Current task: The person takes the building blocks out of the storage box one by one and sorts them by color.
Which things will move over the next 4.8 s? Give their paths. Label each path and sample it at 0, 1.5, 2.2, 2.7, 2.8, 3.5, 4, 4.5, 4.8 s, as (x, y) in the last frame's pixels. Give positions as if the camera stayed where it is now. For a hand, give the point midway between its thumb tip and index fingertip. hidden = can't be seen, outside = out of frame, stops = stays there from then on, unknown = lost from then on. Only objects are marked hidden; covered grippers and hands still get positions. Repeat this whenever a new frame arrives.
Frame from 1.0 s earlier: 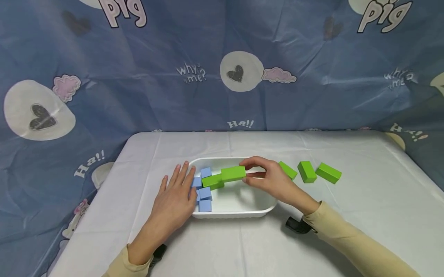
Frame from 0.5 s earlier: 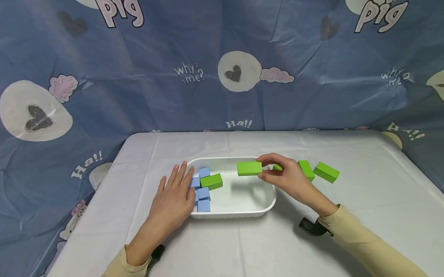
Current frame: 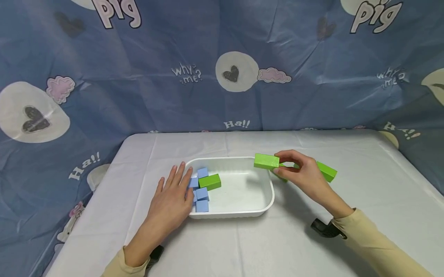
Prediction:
green rectangular block: (266, 161) (338, 156) (344, 169) stops
right hand: (270, 164) (341, 161) (345, 173) (344, 175) (344, 175) (346, 169) (327, 163) (304, 160) (287, 161)

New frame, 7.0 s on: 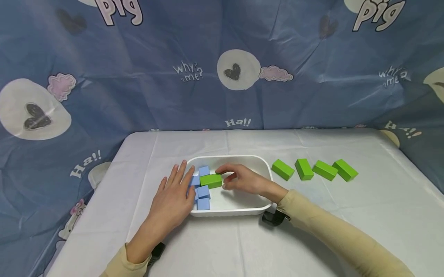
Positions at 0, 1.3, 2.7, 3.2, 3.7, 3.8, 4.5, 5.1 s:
green rectangular block: (211, 181) (212, 180) (219, 171) (233, 168) (247, 162) (249, 162) (279, 153) (312, 147)
right hand: (215, 180) (215, 178) (223, 171) (236, 168) (251, 164) (253, 163) (284, 155) (317, 151)

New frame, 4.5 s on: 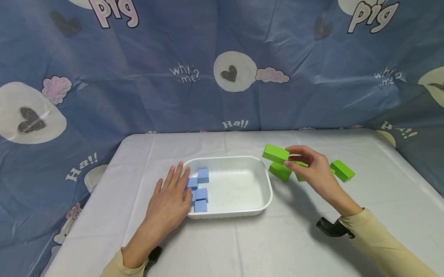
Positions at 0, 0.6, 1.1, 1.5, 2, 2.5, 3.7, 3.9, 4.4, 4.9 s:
green rectangular block: (276, 154) (309, 148) (336, 146) (355, 152) (362, 167) (361, 170) stops
right hand: (281, 156) (314, 152) (339, 152) (357, 158) (366, 169) (364, 175) (346, 155) (335, 153) (300, 152) (260, 163)

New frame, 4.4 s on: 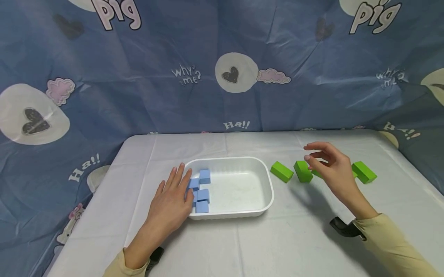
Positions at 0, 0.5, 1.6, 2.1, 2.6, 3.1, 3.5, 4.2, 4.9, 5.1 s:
light blue cube: (205, 176) (205, 176) (205, 176) (205, 176) (205, 182) (204, 187) (205, 188) (212, 188) (212, 177) (213, 176)
right hand: (302, 153) (261, 164) (212, 179) (207, 177) (207, 180) (207, 189) (203, 189) (207, 190) (207, 179) (208, 178)

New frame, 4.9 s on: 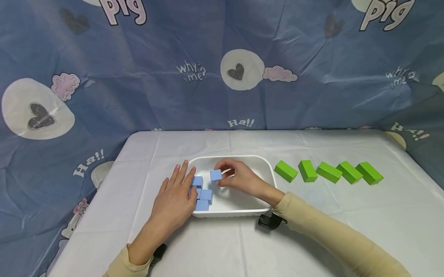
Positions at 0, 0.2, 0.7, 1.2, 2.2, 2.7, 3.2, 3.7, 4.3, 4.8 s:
light blue cube: (216, 175) (217, 174) (233, 172) (262, 168) (293, 195) (294, 202) stops
right hand: (211, 177) (212, 176) (229, 173) (258, 170) (287, 194) (290, 201) (291, 191) (269, 182) (230, 191) (214, 192)

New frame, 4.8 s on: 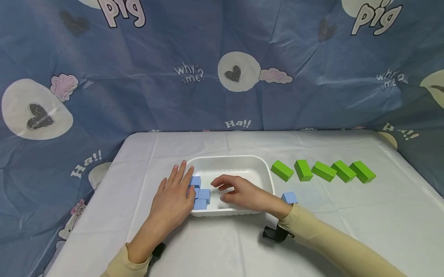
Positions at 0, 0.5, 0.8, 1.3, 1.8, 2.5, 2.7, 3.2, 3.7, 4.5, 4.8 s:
light blue cube: (205, 195) (206, 196) (209, 200) (209, 195) (213, 186) (245, 178) (257, 176) (280, 178) (301, 187) (314, 198) (315, 198)
right hand: (212, 191) (202, 194) (205, 200) (205, 196) (211, 186) (243, 179) (254, 178) (278, 179) (298, 186) (311, 196) (313, 196)

